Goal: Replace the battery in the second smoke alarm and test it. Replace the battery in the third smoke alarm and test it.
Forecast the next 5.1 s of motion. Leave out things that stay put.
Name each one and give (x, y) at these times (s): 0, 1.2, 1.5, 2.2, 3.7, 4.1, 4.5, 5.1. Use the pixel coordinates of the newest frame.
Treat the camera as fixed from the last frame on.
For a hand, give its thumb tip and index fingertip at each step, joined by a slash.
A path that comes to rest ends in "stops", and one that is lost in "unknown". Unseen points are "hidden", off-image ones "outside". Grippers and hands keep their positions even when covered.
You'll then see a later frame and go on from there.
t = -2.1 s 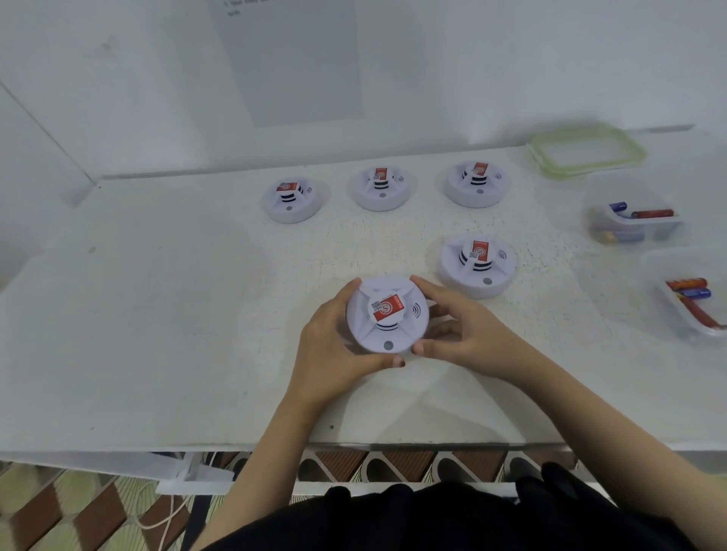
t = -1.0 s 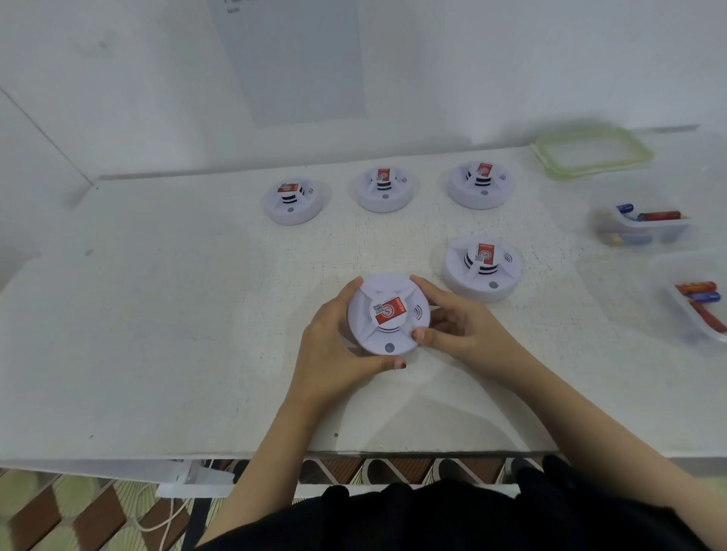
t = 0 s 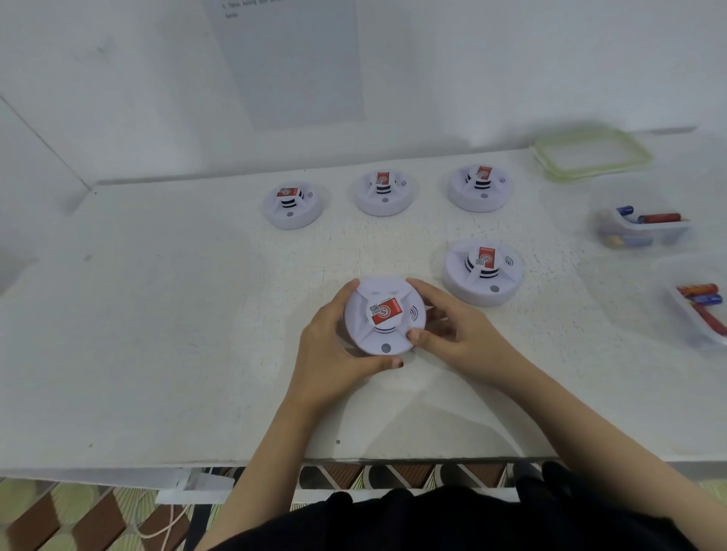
white smoke alarm with red sticker: (385, 315) (376, 279) stops
white smoke alarm with red sticker: (479, 186) (479, 178) (477, 180) (500, 212) (495, 299) (493, 317) (488, 324) (496, 361)
white plastic mounting plate: hidden hidden hidden (482, 233) (475, 300) (471, 314) (468, 321) (474, 351)
left hand: (408, 362)/(371, 282) (352, 241)/(358, 232) (349, 247)/(353, 243) (473, 265)/(445, 196) (491, 360)/(464, 251) (482, 379)/(468, 267) (472, 387)/(465, 278) (469, 413)/(494, 308)
right hand: (404, 329)/(400, 280) (471, 191)/(489, 159) (458, 203)/(490, 164) (539, 198)/(470, 214) (493, 336)/(488, 261) (496, 352)/(471, 282) (496, 360)/(474, 279) (495, 402)/(481, 335)

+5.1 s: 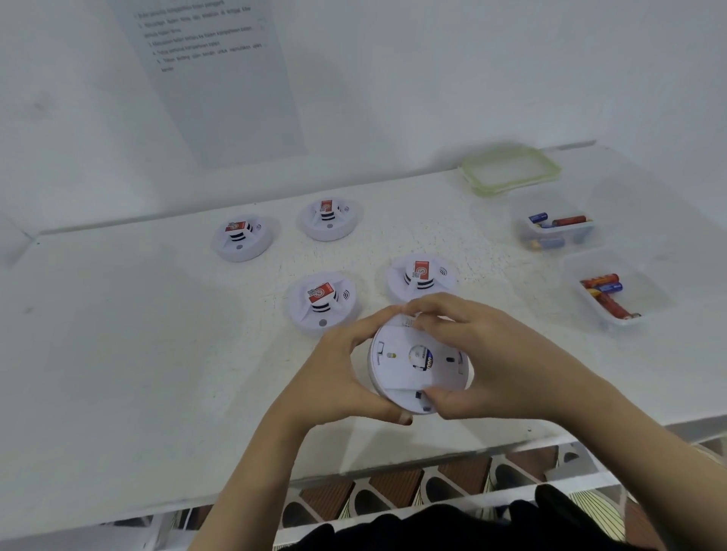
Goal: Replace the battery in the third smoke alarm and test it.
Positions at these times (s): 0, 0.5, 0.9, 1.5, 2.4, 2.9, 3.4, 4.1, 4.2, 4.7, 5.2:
white smoke alarm with red sticker: (418, 362) (416, 362) (416, 356) (402, 309) (526, 278) (561, 258) (605, 233) (621, 232) (608, 234) (595, 233) (614, 245)
white plastic mounting plate: (419, 358) (418, 358) (420, 349) (469, 360) (498, 343) stops
blue and yellow AA battery: hidden hidden hidden (426, 309) (548, 278) (595, 248) (628, 229) (646, 214) (650, 215) (657, 266) (657, 266)
blue and yellow AA battery: hidden hidden hidden (414, 307) (541, 274) (577, 253) (624, 226) (639, 226) (625, 228) (612, 227) (632, 240)
left hand: (407, 416)/(418, 315) (403, 415)/(409, 313) (404, 407)/(411, 311) (411, 363)/(383, 275) (544, 330)/(518, 236) (580, 308)/(544, 222) (630, 281)/(594, 194) (638, 269)/(615, 192) (625, 274)/(595, 197) (618, 274)/(573, 201) (621, 285)/(600, 206)
right hand: (425, 401)/(412, 341) (433, 396)/(405, 327) (438, 388)/(412, 327) (476, 378)/(465, 328) (562, 262)/(543, 252) (596, 249)/(597, 222) (655, 213)/(622, 203) (650, 219)/(667, 198) (657, 216)/(676, 198) (669, 237)/(639, 214) (650, 253)/(617, 201)

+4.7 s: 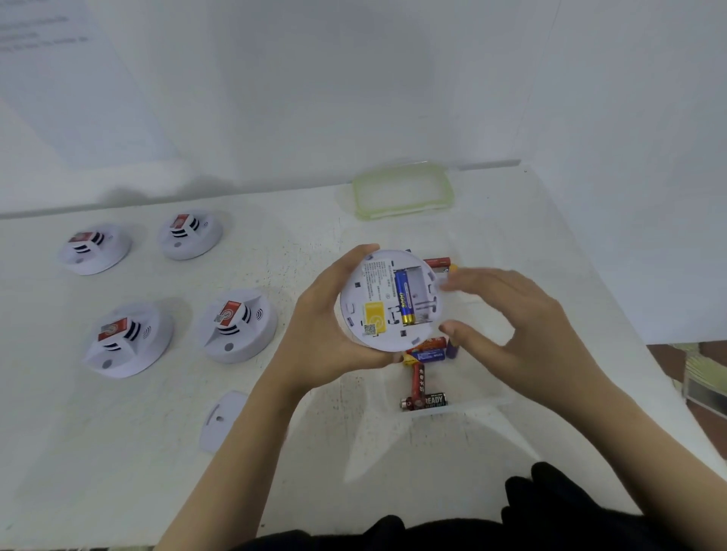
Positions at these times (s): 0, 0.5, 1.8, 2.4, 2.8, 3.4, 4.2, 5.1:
white smoke alarm with red sticker: (391, 300) (413, 316) (410, 330) (411, 326) (414, 332) (408, 317) (354, 265) (365, 241)
blue and yellow AA battery: (404, 296) (428, 315) (426, 329) (425, 325) (430, 331) (425, 317) (464, 370) (464, 370)
red AA battery: (437, 262) (437, 262) (437, 262) (437, 262) (437, 262) (437, 262) (437, 262) (426, 218)
left hand: (402, 355)/(377, 257) (411, 366)/(405, 267) (411, 379)/(404, 277) (411, 374)/(401, 276) (418, 379)/(407, 277) (408, 365)/(394, 271) (380, 307)/(334, 231) (383, 279)/(350, 204)
right hand: (445, 323)/(436, 285) (427, 339)/(418, 264) (425, 350)/(422, 301) (430, 344)/(431, 295) (432, 351)/(443, 312) (431, 345)/(422, 286) (446, 330)/(442, 334) (426, 209)/(427, 194)

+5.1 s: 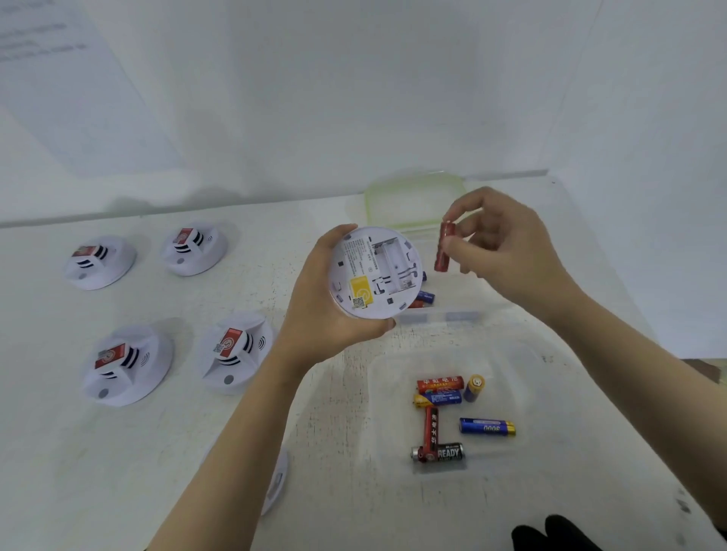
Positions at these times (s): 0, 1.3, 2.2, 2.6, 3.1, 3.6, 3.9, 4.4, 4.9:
white smoke alarm with red sticker: (376, 273) (385, 295) (392, 296) (337, 276) (334, 285) (356, 292) (359, 297) (373, 297) (374, 304)
red AA battery: (444, 247) (411, 292) (419, 290) (360, 266) (356, 274) (376, 271) (380, 277) (400, 277) (403, 282)
red AA battery: (416, 304) (416, 304) (416, 304) (416, 304) (392, 295) (385, 294) (375, 311) (388, 312) (391, 312)
left hand: (394, 317)/(360, 230) (402, 353)/(370, 254) (408, 343)/(374, 242) (364, 322)/(321, 233) (361, 330)/(317, 243) (386, 345)/(339, 250) (389, 350)/(342, 254) (397, 359)/(350, 249) (402, 366)/(356, 251)
right hand: (445, 239)/(447, 224) (412, 275)/(398, 268) (410, 257)/(394, 232) (411, 270)/(398, 270) (400, 294)/(411, 293) (399, 293)/(395, 281) (390, 324)/(384, 317) (402, 319)/(383, 287) (401, 323)/(386, 295)

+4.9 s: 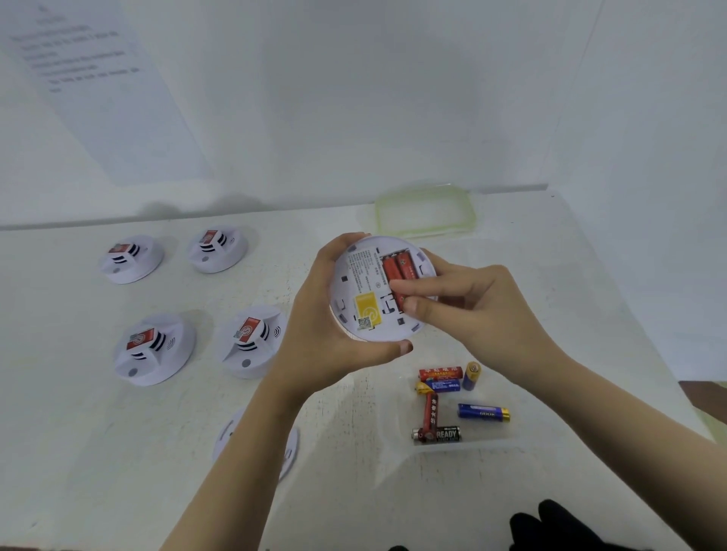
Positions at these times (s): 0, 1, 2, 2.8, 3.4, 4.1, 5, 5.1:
white smoke alarm with red sticker: (382, 289) (176, 364) (120, 424) (117, 409) (111, 400) (116, 398) (109, 385) (105, 377)
white plastic mounting plate: (284, 452) (284, 452) (196, 408) (187, 393) (181, 385) (187, 381) (192, 366) (190, 359)
red AA battery: (407, 268) (206, 352) (139, 427) hidden hidden hidden hidden hidden
red AA battery: (395, 282) (188, 357) (124, 429) hidden hidden hidden hidden hidden
left hand: (405, 344)/(367, 243) (193, 425)/(167, 313) (104, 493)/(124, 365) (113, 471)/(125, 354) (111, 457)/(126, 344) (106, 466)/(135, 340) (120, 443)/(128, 327) (134, 428)/(119, 309)
right hand: (404, 307)/(392, 281) (254, 402)/(250, 375) (104, 468)/(140, 386) (98, 447)/(122, 368) (88, 441)/(105, 364) (101, 437)/(103, 364) (68, 420)/(115, 342) (64, 417)/(114, 337)

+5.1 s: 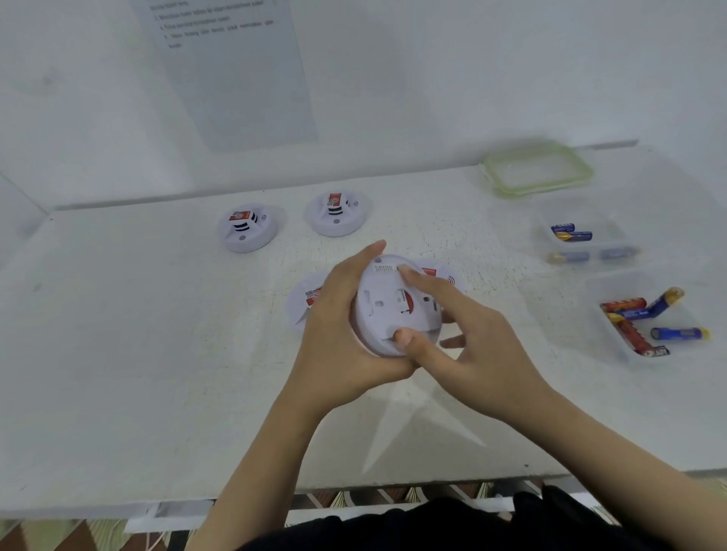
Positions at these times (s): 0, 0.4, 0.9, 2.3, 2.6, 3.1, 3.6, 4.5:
white smoke alarm with red sticker: (398, 306) (408, 303) (411, 301) (404, 306) (404, 309) (405, 315) (409, 333) (412, 357)
white plastic mounting plate: (402, 302) (425, 300) hidden hidden hidden hidden hidden hidden
left hand: (429, 352)/(382, 244) (445, 348)/(389, 223) (435, 350)/(383, 263) (420, 352)/(371, 268) (421, 359)/(370, 271) (421, 365)/(366, 281) (429, 381)/(382, 292) (426, 402)/(389, 322)
right hand: (400, 336)/(397, 268) (391, 343)/(412, 272) (443, 313)/(423, 264) (409, 343)/(406, 260) (409, 348)/(407, 262) (422, 330)/(417, 264) (421, 343)/(417, 284) (429, 371)/(418, 310)

